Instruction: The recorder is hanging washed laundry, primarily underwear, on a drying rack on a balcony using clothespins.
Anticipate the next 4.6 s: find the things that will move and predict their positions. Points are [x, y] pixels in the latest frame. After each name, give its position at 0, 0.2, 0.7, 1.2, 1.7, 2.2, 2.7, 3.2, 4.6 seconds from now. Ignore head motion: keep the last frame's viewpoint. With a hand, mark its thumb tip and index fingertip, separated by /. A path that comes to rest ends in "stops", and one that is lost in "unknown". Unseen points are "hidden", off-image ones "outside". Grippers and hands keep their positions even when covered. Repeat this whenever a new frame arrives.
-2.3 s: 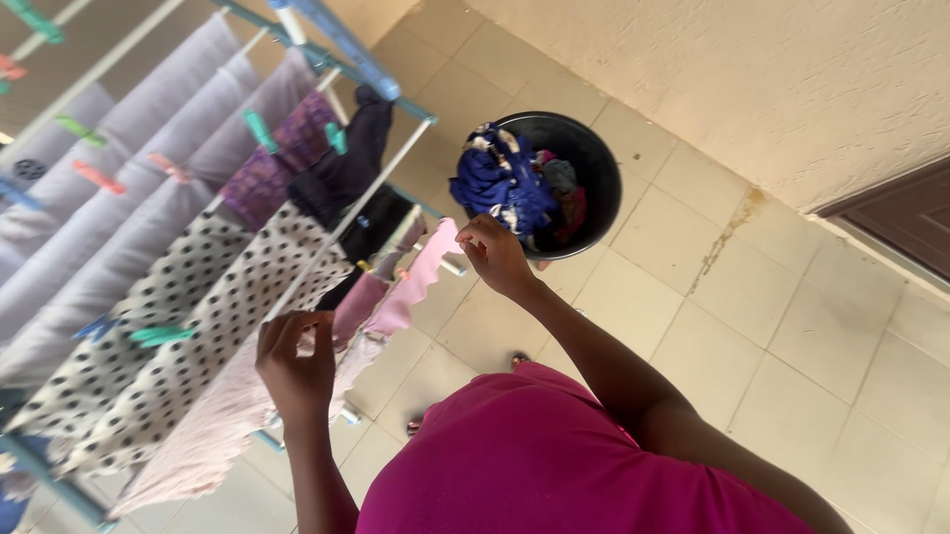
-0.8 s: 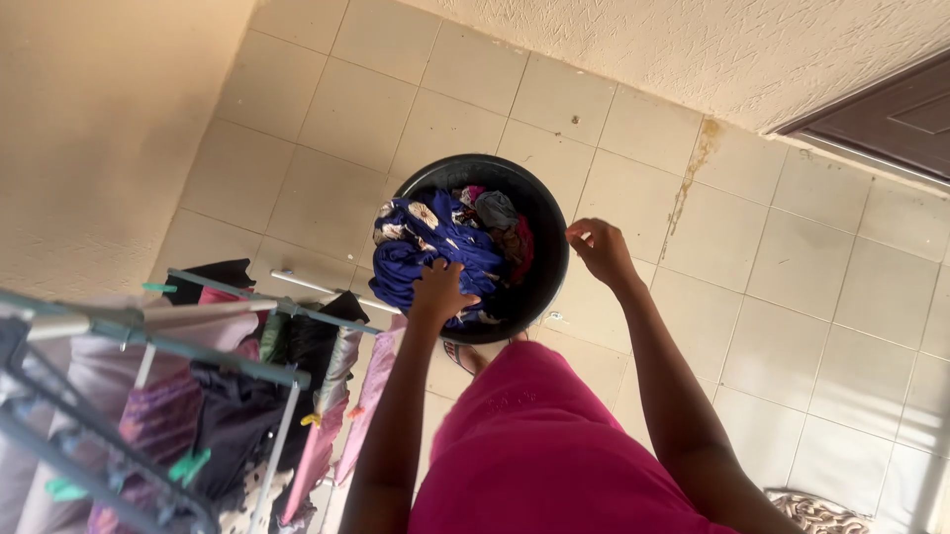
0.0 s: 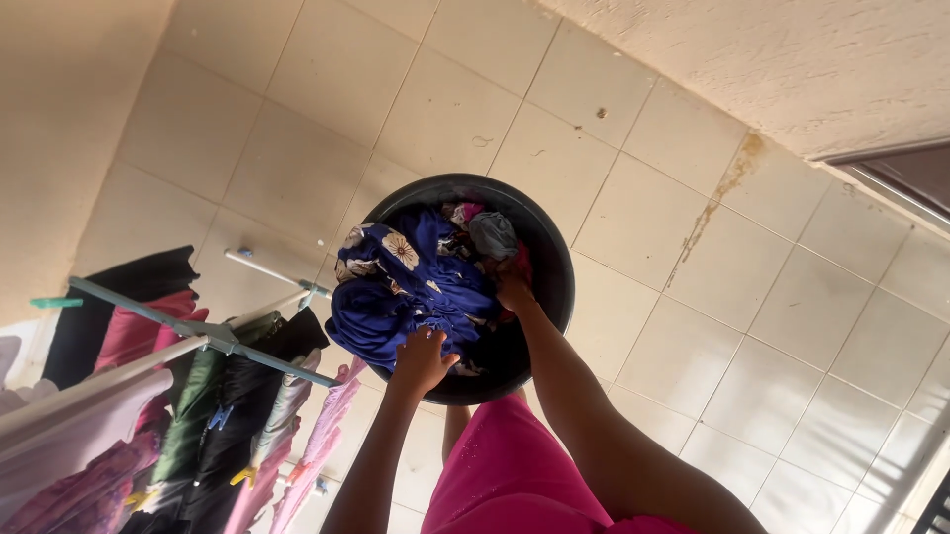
pale pink underwear: hidden [503, 277] [496, 243] [441, 276] [428, 312] [426, 317] [449, 320] [434, 371] [390, 417]
lilac underwear with magenta trim: [466, 212] [466, 212] [466, 212] [466, 212] [458, 230] [467, 271] [435, 270] [437, 311] [398, 340]
left hand: [456, 359]/[442, 339] [459, 355]/[443, 337] [463, 341]/[448, 323] [440, 292]/[435, 301] [423, 312]/[419, 328] [423, 320]/[422, 328] [457, 323]/[452, 319] [428, 334]/[428, 346] [378, 317]/[394, 319]
right hand: [501, 288]/[500, 283] [501, 281]/[504, 277] [501, 242]/[504, 235] [480, 230]/[473, 228] [451, 243]/[464, 235] [475, 273]/[458, 263] [458, 299]/[441, 289] [451, 353]/[436, 327] [401, 519]/[381, 529]

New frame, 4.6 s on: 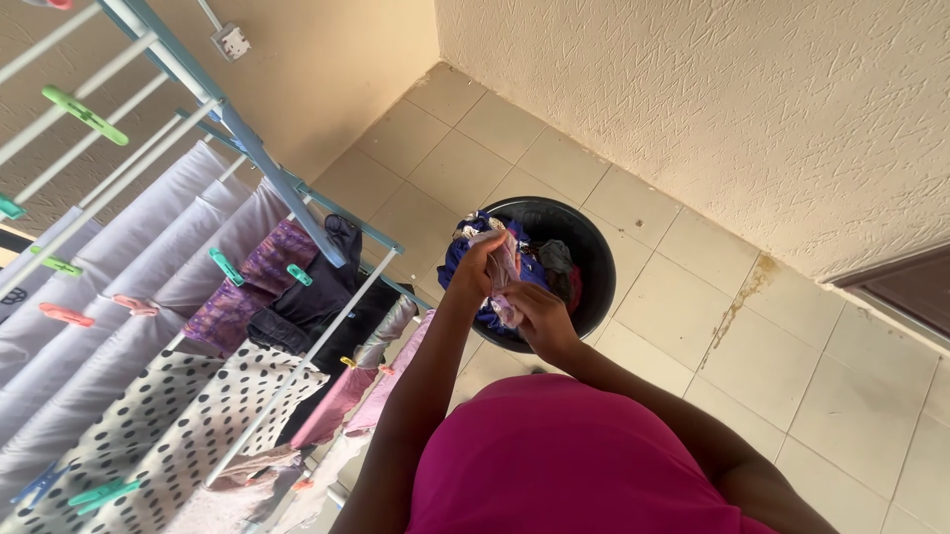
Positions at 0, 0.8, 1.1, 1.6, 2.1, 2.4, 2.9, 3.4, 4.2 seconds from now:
pale pink underwear: [503, 279] [577, 247] [596, 250] [590, 229] [585, 213] [582, 205] [644, 219] hidden hidden
lilac underwear with magenta trim: [506, 263] [591, 234] [605, 232] [594, 220] [585, 210] [581, 205] [650, 209] hidden hidden
left hand: [500, 232]/[510, 241] [593, 252]/[601, 239] [589, 251]/[609, 243] [592, 250]/[589, 250] [580, 227]/[560, 229] [588, 229]/[574, 237] [643, 205]/[656, 233] [626, 259]/[610, 265] [582, 209]/[565, 217]
right hand: [511, 315]/[502, 299] [632, 210]/[562, 220] [635, 206]/[594, 171] [553, 185]/[553, 205] [572, 182]/[571, 199] [592, 173]/[580, 187] [662, 184]/[668, 171] [603, 185]/[610, 212] [594, 164]/[598, 181]

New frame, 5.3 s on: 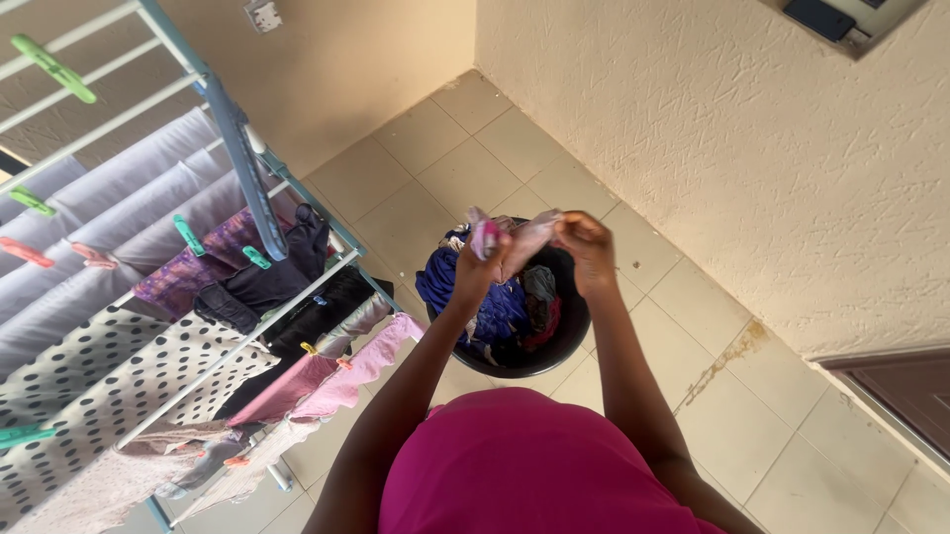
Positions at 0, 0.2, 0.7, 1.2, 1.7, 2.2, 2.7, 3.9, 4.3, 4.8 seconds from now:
pale pink underwear: [527, 242] [537, 233] [536, 238] [547, 262] [561, 320] [581, 317] [513, 360] outside outside outside
lilac underwear with magenta trim: [484, 234] [467, 240] [466, 259] [506, 289] [507, 333] [501, 351] [495, 367] [222, 488] [335, 496] [299, 505]
left hand: [506, 244]/[502, 234] [459, 237]/[472, 233] [445, 269]/[452, 248] [526, 292]/[518, 270] [529, 260]/[523, 262] [469, 292]/[464, 289] [436, 314]/[446, 314] [347, 478]/[333, 447] [323, 462]/[322, 439] [301, 458]/[295, 445]
right hand: [554, 227]/[557, 222] [587, 211]/[588, 206] [598, 202]/[591, 198] [586, 207]/[581, 201] [536, 283]/[526, 258] [555, 250]/[551, 249] [504, 298]/[491, 299] [409, 421]/[388, 405] [404, 428]/[410, 398] [363, 378]/[363, 362]

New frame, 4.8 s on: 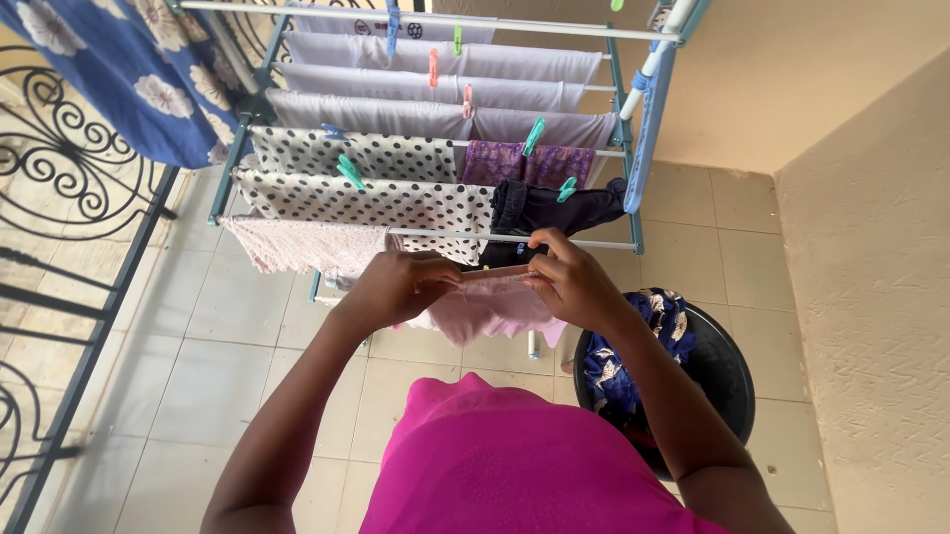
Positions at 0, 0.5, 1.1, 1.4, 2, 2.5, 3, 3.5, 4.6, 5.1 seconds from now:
pale pink underwear: [490, 303] [421, 278] [358, 250] [351, 235] [344, 225] stops
lilac underwear with magenta trim: [420, 316] [387, 277] [390, 286] [389, 274] [414, 276] [437, 279] [468, 274] [456, 276] [511, 314] [485, 307]
left hand: [449, 291]/[452, 280] [408, 266]/[402, 257] [404, 246]/[397, 236] [404, 228]/[406, 222] [416, 235]/[419, 224] [432, 269]/[456, 232] [431, 255]/[431, 250] [417, 236]/[446, 246] [337, 310]/[325, 286] [332, 292]/[325, 271]
right hand: [526, 287]/[537, 277] [516, 271]/[525, 265] [518, 256]/[500, 250] [514, 241]/[517, 238] [504, 235]/[501, 231] [448, 291]/[450, 272] [510, 266]/[505, 256] [496, 291]/[485, 281] [498, 302]/[524, 309] [475, 308]/[484, 304]

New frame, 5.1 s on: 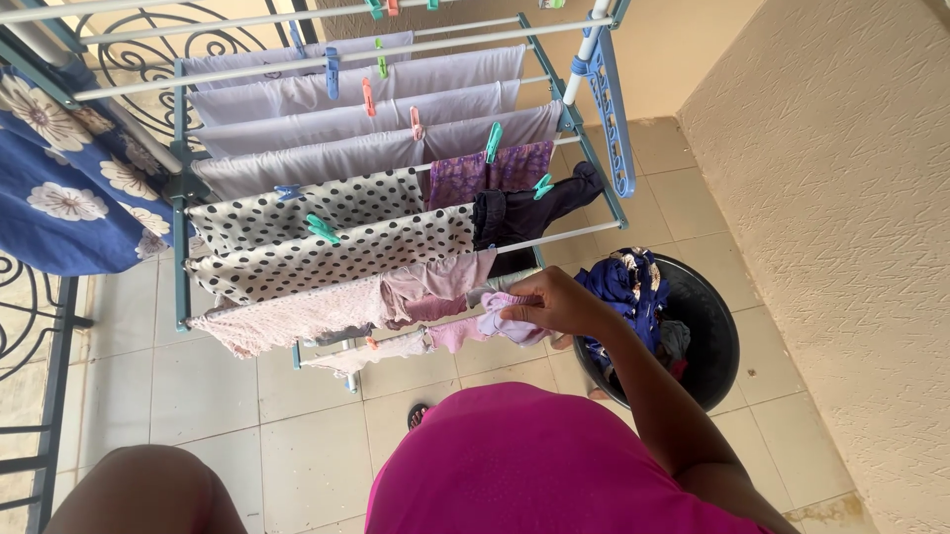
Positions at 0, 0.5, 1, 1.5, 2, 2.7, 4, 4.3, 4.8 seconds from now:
lilac underwear with magenta trim: [512, 317] [511, 317] [513, 326] [515, 322] [522, 329] [524, 317] [512, 288] [503, 271] [525, 300]
left hand: [384, 359]/[370, 340] [346, 350]/[343, 341] [385, 317]/[390, 307] [453, 249]/[465, 239] [454, 261]/[461, 264] [504, 317]/[498, 297] [463, 270]/[464, 254] [448, 249]/[458, 229] [484, 309]/[494, 299]
right hand: [505, 321]/[508, 315] [500, 318]/[514, 315] [497, 328]/[499, 320] [507, 316]/[525, 316] [514, 318]/[518, 320] [542, 296]/[529, 291] [575, 275]/[582, 275] [551, 310]/[553, 295] [561, 289]/[561, 277]

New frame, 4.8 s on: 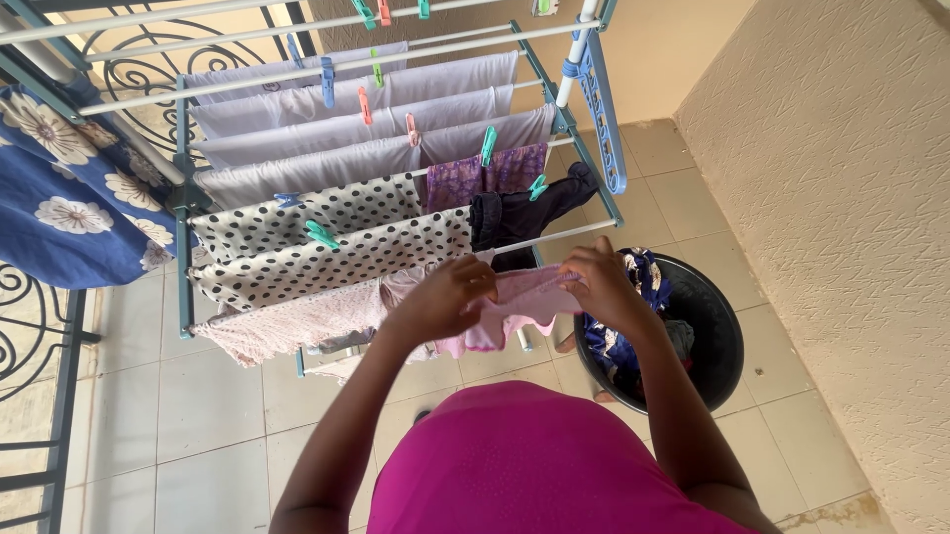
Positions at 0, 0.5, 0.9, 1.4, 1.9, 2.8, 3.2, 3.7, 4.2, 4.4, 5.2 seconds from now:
lilac underwear with magenta trim: [522, 298] [537, 299] [559, 253] [562, 227] [548, 242] [560, 229] [545, 244] [558, 245] [556, 252] stops
left hand: [481, 308]/[492, 298] [496, 293]/[484, 288] [514, 247]/[518, 239] [514, 198]/[517, 193] [502, 218]/[504, 223] [512, 206]/[511, 203] [501, 232]/[508, 215] [518, 247]/[524, 235] [510, 250]/[515, 246] [513, 249]/[516, 246] [474, 258]/[480, 254]
right hand: [558, 286]/[558, 274] [586, 280]/[590, 272] [616, 231]/[611, 220] [620, 193]/[622, 185] [605, 225]/[610, 212] [617, 198]/[619, 191] [583, 218]/[578, 205] [610, 219]/[598, 201] [620, 229]/[611, 219] [594, 241]/[592, 230] [488, 276]/[486, 274]

